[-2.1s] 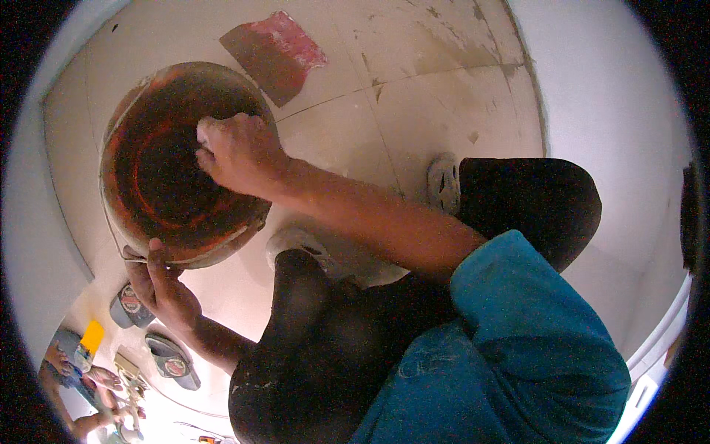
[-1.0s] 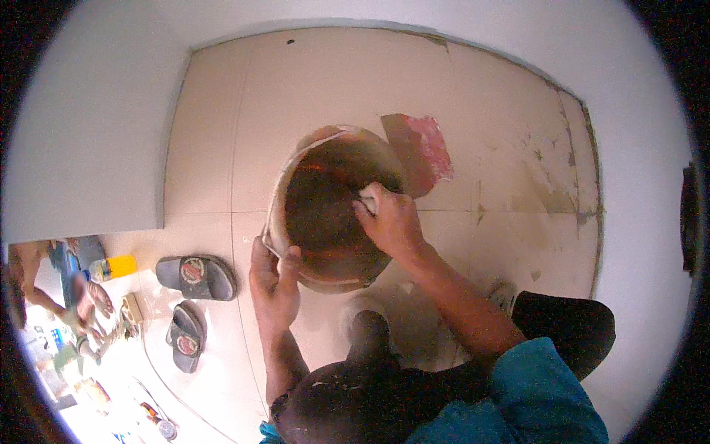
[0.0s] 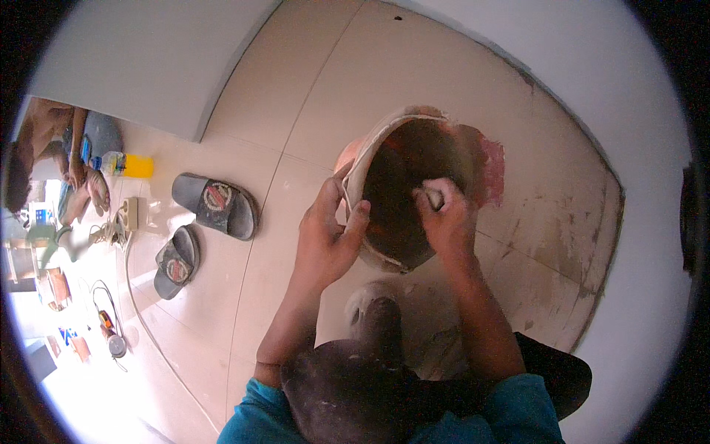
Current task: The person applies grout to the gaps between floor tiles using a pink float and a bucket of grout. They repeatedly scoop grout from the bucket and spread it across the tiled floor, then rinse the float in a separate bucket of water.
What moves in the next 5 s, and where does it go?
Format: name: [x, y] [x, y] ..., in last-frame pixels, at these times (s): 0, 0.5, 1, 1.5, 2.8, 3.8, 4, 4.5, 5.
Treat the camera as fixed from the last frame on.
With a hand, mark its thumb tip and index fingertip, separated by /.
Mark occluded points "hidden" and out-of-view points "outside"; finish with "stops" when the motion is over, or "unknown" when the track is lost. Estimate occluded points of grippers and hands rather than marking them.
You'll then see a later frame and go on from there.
orange grout bucket: [405, 189] [406, 183] [403, 181] [429, 170] [463, 46] [491, 48] [501, 48] [520, 51] [432, 31]
pink grout float: [484, 169] [484, 169] [484, 169] [484, 169] [522, 184] [518, 195] [519, 194] [516, 177] [487, 177]
wooden-handled mixing trowel: [432, 199] [433, 195] [388, 180] [358, 174] [442, 3] [499, 26] [509, 38] [517, 86] outside
left hand: [362, 204]/[353, 175] [354, 189]/[351, 169] [384, 188]/[352, 163] [380, 186]/[358, 150] [460, 24]/[439, 1] [502, 43]/[491, 14] [507, 49]/[508, 24] [517, 76]/[528, 49] [417, 7]/outside
right hand: [418, 195]/[427, 187] [422, 190]/[432, 183] [393, 178]/[392, 154] [380, 181]/[377, 156] [544, 185]/[545, 180] [542, 207]/[544, 203] [544, 202]/[541, 197] [545, 201]/[544, 188] [508, 194]/[506, 179]

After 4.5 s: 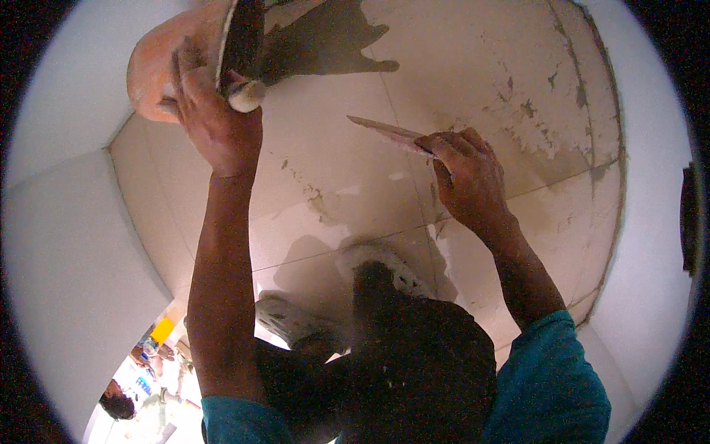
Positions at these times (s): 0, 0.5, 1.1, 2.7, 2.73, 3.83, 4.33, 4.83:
orange grout bucket: [194, 61] [158, 134] [185, 254] [212, 248] [214, 246] stops
pink grout float: [394, 134] [360, 161] [261, 120] [262, 45] [293, 44] [279, 80] [219, 77] [200, 77]
wooden-handled mixing trowel: [244, 94] [100, 219] hidden [173, 321] [172, 319] [179, 317] [177, 317] [170, 319]
left hand: [239, 73]/[194, 48] [119, 173]/[112, 166] [166, 306]/[172, 292] [187, 299]/[194, 285] stops
right hand: [438, 162]/[427, 144] [378, 189]/[362, 176] [264, 145]/[248, 138] [281, 38]/[255, 42] [319, 33]/[290, 40] [298, 81]/[274, 85] [230, 85]/[220, 85] [208, 82]/[201, 80]

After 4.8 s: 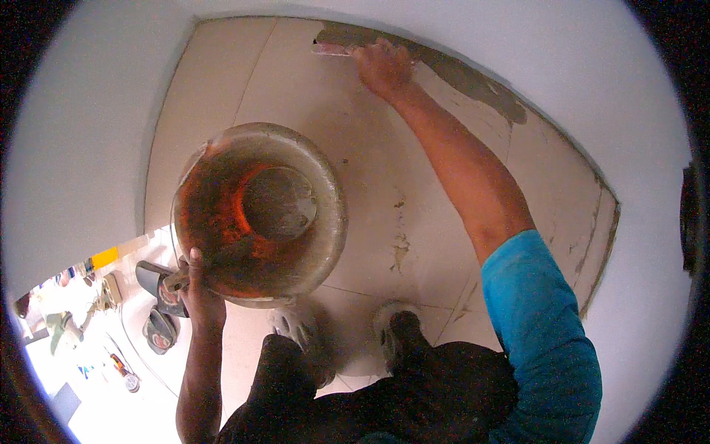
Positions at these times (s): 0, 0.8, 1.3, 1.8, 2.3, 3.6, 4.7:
pink grout float: [355, 49] [319, 38] [328, 19] [529, 177] [511, 139] [368, 54] [427, 108]
wooden-handled mixing trowel: [179, 281] [174, 279] [173, 280] [186, 274] [220, 259] stops
left hand: [193, 255]/[199, 243] [199, 256]/[201, 245] [196, 254]/[204, 243] [188, 255]/[193, 250] [186, 254]/[195, 244] [170, 268]/[191, 257] [154, 251]/[165, 236]
right hand: [365, 61]/[355, 53] [331, 45]/[323, 36] [348, 15]/[350, 7] [549, 193]/[538, 180] [528, 160]/[513, 141] [395, 71]/[371, 58] [468, 119]/[439, 105]

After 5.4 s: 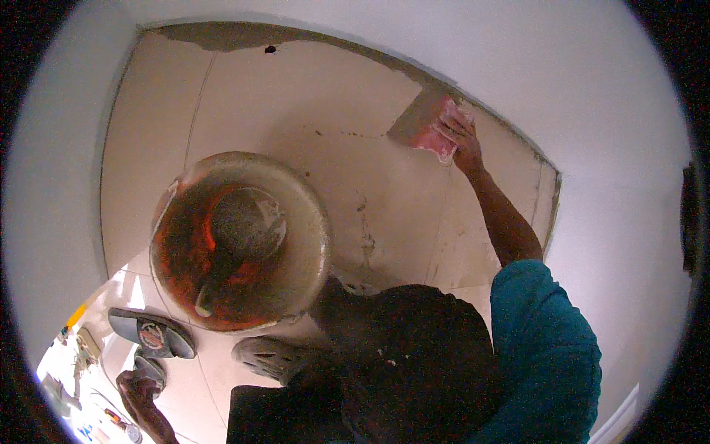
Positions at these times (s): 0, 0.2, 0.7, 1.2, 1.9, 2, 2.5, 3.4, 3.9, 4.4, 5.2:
pink grout float: [430, 123] [406, 109] [344, 94] [274, 92] [233, 83] [224, 81] [194, 84] [176, 84] [157, 89] [127, 75] [138, 55]
left hand: [138, 383]/[135, 374] [136, 373]/[140, 367] [125, 370]/[136, 363] [131, 384]/[139, 373] [132, 386]/[140, 373] [132, 388]/[141, 375] [140, 397]/[147, 383] [179, 425]/[188, 415] [185, 422]/[197, 412] stops
right hand: [439, 134]/[433, 121] [424, 124]/[414, 112] [368, 108]/[352, 93] [295, 103]/[280, 89] [253, 81]/[236, 76] [244, 79]/[227, 76] [213, 79]/[197, 79] [202, 69]/[178, 74] [176, 74]/[155, 81] [151, 72]/[145, 52] [139, 54]/[139, 39]

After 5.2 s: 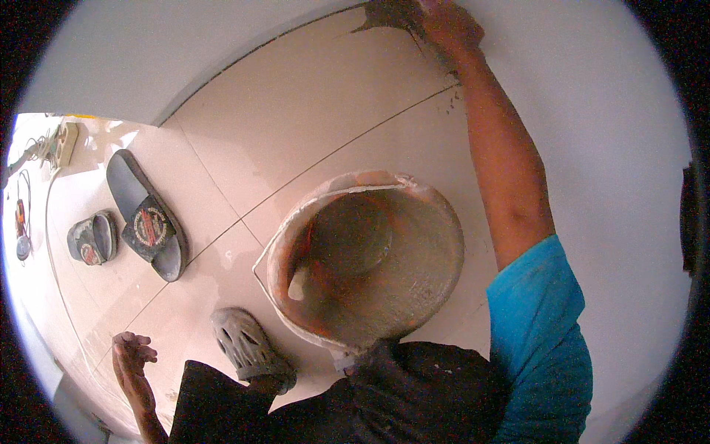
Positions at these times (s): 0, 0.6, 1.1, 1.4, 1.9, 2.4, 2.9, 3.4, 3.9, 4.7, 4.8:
pink grout float: [419, 9] [429, 85] [424, 63] [385, 47] [309, 61] [403, 73] [392, 35] [323, 73] [301, 84] [300, 74] [273, 92]
left hand: [115, 341]/[134, 336] [119, 342]/[137, 336] [123, 340]/[137, 334] [126, 344]/[139, 340] [127, 340]/[137, 333] [126, 349]/[140, 343] [127, 344]/[141, 337] [130, 337]/[144, 332] [138, 346]/[158, 343] [170, 221]/[178, 216] [169, 222]/[174, 217]
right hand: [424, 11]/outside [462, 96]/[450, 82] [445, 71]/[431, 59] [411, 49]/[395, 42] [350, 52]/[324, 49] [441, 72]/[420, 62] [417, 38]/[402, 27] [355, 72]/[335, 62] [350, 71]/[318, 72] [337, 65]/[312, 64] [313, 81]/[288, 82]

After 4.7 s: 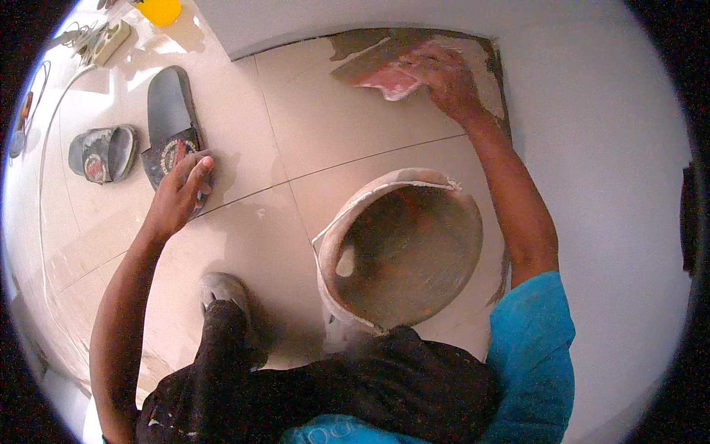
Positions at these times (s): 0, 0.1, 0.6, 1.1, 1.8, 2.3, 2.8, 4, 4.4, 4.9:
orange grout bucket: [398, 251] [398, 251] [398, 251] [398, 251] [376, 232] [378, 238] [378, 239] [364, 243] [358, 241] [370, 245]
pink grout float: [386, 68] [354, 74] [491, 150] [491, 335] [506, 313] [510, 284] [513, 277] [506, 204] [500, 297] [504, 243]
black slide sandal with round logo: [175, 139] [170, 141] [163, 138] [206, 165] stops
left hand: [205, 162]/[211, 162] [202, 163]/[204, 161] [175, 175]/[174, 172] [290, 257]/[276, 227] [305, 242]/[308, 230] [307, 252]/[315, 237] [302, 255]/[312, 245] [280, 255]/[287, 251] [282, 244]/[290, 231] [288, 243]/[288, 245]
right hand: [422, 74]/[401, 63] [396, 78]/[373, 70] [500, 167]/[507, 157] [505, 330]/[509, 334] [512, 301]/[521, 301] [519, 273]/[530, 269] [509, 292]/[516, 275] [515, 224]/[515, 207] [499, 313]/[505, 305] [498, 261]/[505, 246]

